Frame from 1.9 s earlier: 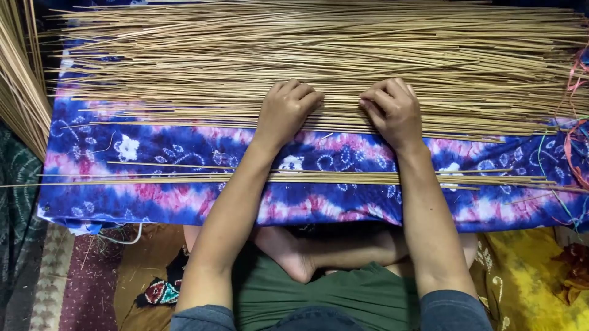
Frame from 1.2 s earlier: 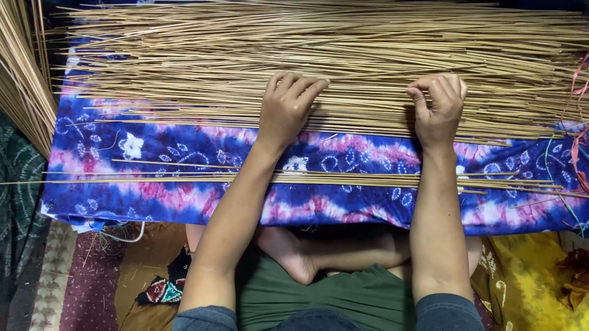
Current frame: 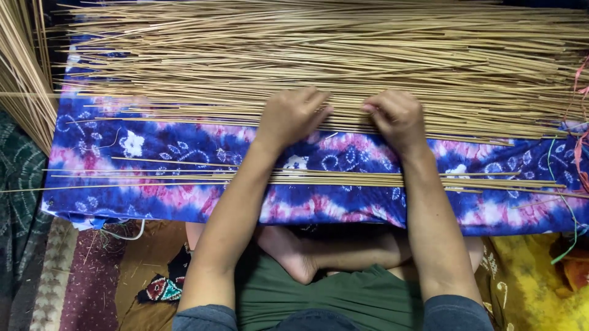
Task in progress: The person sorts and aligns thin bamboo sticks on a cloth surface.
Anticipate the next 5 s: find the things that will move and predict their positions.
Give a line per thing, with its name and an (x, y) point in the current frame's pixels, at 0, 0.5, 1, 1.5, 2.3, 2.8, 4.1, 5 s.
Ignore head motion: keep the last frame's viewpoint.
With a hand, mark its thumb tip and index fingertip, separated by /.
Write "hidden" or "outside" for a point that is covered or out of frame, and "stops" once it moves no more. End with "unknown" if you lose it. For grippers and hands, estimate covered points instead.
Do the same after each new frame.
thin bamboo stick: (267, 104) (258, 115) (264, 112) (296, 104) (305, 107) (309, 103) stops
left hand: (326, 109)/(326, 97) (338, 119)/(335, 119) (332, 118)/(332, 115) (328, 108)/(329, 107) (324, 108)/(324, 107) (322, 106)/(322, 105) (327, 110)/(328, 110) (326, 108)/(327, 109)
right hand: (365, 107)/(368, 105) (350, 116)/(350, 115) (356, 113)/(357, 113) (370, 105)/(369, 103) (362, 107)/(360, 106) (368, 104)/(366, 103) (354, 110)/(352, 107) (363, 108)/(363, 107)

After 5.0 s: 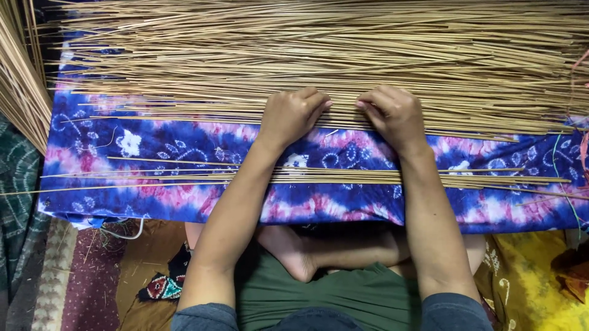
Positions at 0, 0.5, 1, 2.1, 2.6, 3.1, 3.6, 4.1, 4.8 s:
right hand: (361, 103)/(361, 102) (375, 98)/(374, 98) (380, 96)/(380, 95) (359, 100)/(358, 101) (371, 96)/(370, 96) (375, 94)/(376, 95) (374, 98)/(374, 98) (367, 98)/(366, 98) (350, 107)/(350, 107)

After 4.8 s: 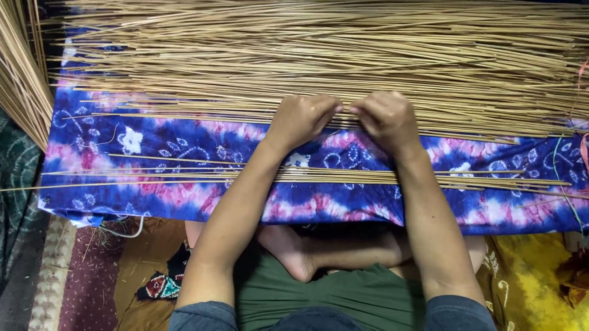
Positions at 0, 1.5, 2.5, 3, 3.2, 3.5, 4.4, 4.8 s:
thin bamboo stick: (309, 107) (311, 92) (314, 93) (313, 106) stops
left hand: (333, 110)/(335, 111) (318, 96)/(319, 95) (315, 94)/(317, 92) (324, 109)/(329, 104) (323, 106)/(328, 103) (329, 114)/(333, 110) (324, 109)/(327, 107) (325, 108)/(326, 106)
right hand: (355, 108)/(355, 108) (387, 95)/(387, 94) (383, 97)/(382, 96) (373, 106)/(372, 105) (369, 106)/(368, 105) (358, 110)/(357, 109) (362, 106)/(362, 107) (363, 106)/(364, 106)

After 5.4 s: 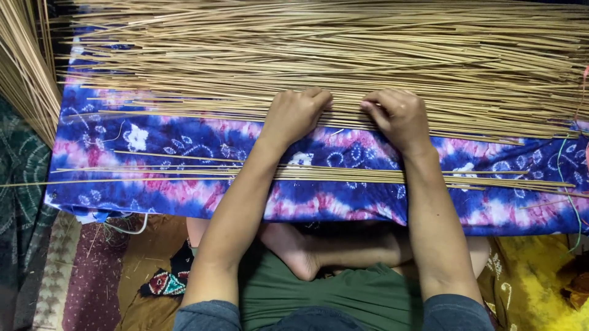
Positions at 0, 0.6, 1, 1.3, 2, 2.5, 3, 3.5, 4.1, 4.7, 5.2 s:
thin bamboo stick: (311, 103) (290, 104) (264, 110) (259, 108) (299, 104) (308, 107) (310, 97) (312, 170) (311, 171) hidden hidden
thin bamboo stick: hidden hidden hidden hidden hidden hidden hidden hidden hidden (330, 92) (319, 64)
left hand: (324, 103)/(328, 100) (325, 103)/(327, 99) (337, 112)/(339, 108) (336, 109)/(336, 106) (328, 104)/(328, 103) (329, 110)/(329, 108) (281, 92)/(280, 90) (253, 171)/(252, 160) (293, 123)/(293, 118) (332, 101)/(330, 99) (289, 61)/(295, 58)
right hand: (366, 104)/(366, 103) (369, 100)/(368, 100) (352, 110)/(352, 110) (363, 105)/(362, 107) (369, 100)/(371, 100) (348, 109)/(344, 108) (439, 101)/(441, 98) (424, 180)/(426, 164) (405, 119)/(404, 113) (372, 99)/(375, 97) (416, 80)/(417, 82)

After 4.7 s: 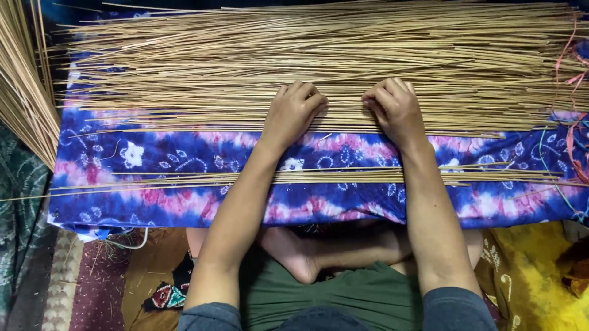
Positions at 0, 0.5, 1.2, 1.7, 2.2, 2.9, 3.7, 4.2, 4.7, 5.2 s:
thin bamboo stick: (322, 97) (309, 71) (274, 115) (254, 125) (260, 114) (280, 104) (259, 116) stops
left hand: (324, 106)/(323, 104) (280, 69)/(285, 66) (324, 106)/(327, 104) (335, 113)/(333, 111) (328, 112)/(329, 113) (321, 104)/(319, 104) (327, 112)/(326, 111) stops
right hand: (363, 102)/(366, 99) (405, 82)/(406, 83) (411, 79)/(411, 80) (356, 109)/(355, 110) (351, 111)/(350, 111) (366, 95)/(363, 106) (359, 108)/(357, 107) (359, 106)/(360, 105) (359, 106)/(358, 104) (353, 113)/(350, 112)

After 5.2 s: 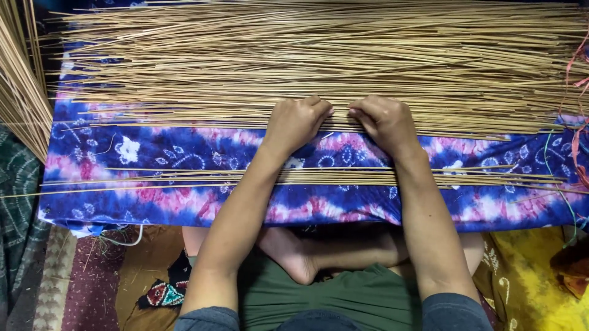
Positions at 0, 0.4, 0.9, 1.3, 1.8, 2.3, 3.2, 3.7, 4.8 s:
thin bamboo stick: (258, 113) (294, 110) (302, 109) (316, 107) (315, 105) (320, 107) (320, 112) (318, 107) (322, 105)
right hand: (354, 113)/(351, 111) (358, 107)/(359, 107) (361, 105)/(362, 106) (359, 107)/(361, 106) (366, 104)/(368, 102) (360, 106)/(361, 103) (349, 110)/(352, 109) (369, 105)/(370, 105) (373, 104)/(373, 104)

